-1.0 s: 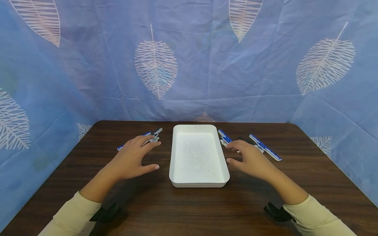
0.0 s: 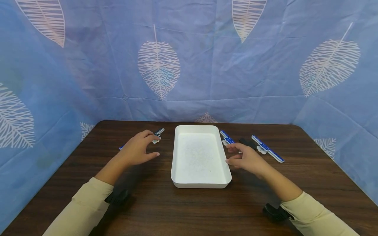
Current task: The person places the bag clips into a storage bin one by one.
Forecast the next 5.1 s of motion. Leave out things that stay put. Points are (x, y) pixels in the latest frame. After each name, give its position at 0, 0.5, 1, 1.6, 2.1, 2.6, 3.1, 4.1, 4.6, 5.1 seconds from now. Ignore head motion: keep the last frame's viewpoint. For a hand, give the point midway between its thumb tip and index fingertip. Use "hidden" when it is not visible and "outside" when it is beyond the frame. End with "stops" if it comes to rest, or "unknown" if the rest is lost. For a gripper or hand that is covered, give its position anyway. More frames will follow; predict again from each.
black and clear bag clip: (155, 136) (155, 136) (155, 136) (155, 136) (155, 136) (156, 137) (158, 138) (164, 138) (169, 137) (175, 135)
left hand: (164, 147) (163, 143) (163, 138) (164, 139) (166, 140) (166, 142) (167, 143) (175, 138) (182, 138) (188, 137)

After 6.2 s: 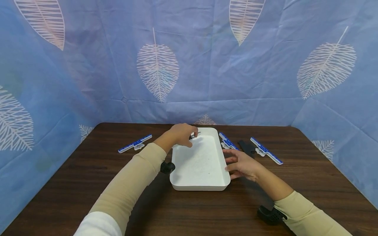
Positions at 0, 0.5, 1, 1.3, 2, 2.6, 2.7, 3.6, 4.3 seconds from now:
left hand: (198, 142) (203, 142) (202, 144) (202, 144) (208, 143) (208, 144) (208, 144) (194, 142) (178, 144)

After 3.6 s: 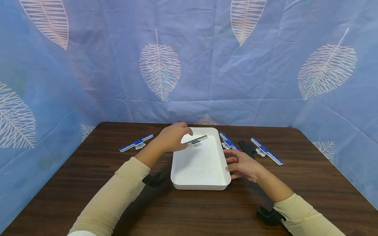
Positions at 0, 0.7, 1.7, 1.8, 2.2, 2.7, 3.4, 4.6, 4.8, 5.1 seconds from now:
blue and clear bag clip: (136, 143) (136, 143) (136, 143) (136, 143) (136, 143) (136, 143) (137, 142) (141, 139) (143, 141) (145, 141)
left hand: (195, 141) (179, 143) (158, 146) (156, 146) (152, 144) (149, 144) (148, 143) (152, 141) (153, 143) (155, 143)

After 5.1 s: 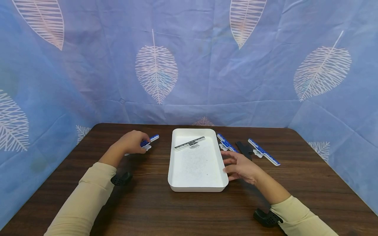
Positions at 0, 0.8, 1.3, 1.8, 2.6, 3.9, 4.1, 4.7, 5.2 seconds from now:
blue and clear bag clip: (142, 145) (146, 144) (152, 144) (159, 145) (173, 147) (190, 152) (192, 155) stops
left hand: (153, 147) (156, 146) (162, 146) (170, 148) (183, 150) (200, 157) (202, 159) stops

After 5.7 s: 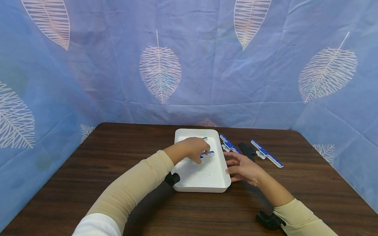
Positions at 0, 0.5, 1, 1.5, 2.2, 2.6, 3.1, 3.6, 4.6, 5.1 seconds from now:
left hand: (208, 159) (208, 156) (200, 155) (192, 155) (181, 153) (174, 152) (173, 151) (175, 152) (179, 154) (179, 154)
right hand: (229, 162) (229, 162) (228, 162) (228, 162) (233, 164) (237, 164) (246, 162) (253, 161) (262, 154) (263, 152)

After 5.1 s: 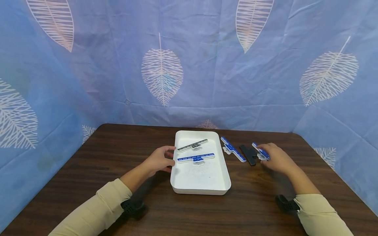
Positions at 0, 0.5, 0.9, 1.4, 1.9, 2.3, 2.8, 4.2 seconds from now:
blue and clear bag clip: (268, 156) (268, 156) (268, 156) (267, 156) (268, 157) (269, 158) (266, 160) (254, 156)
right hand: (264, 154) (267, 155) (266, 155) (264, 154) (264, 157) (265, 158) (262, 161) (251, 157)

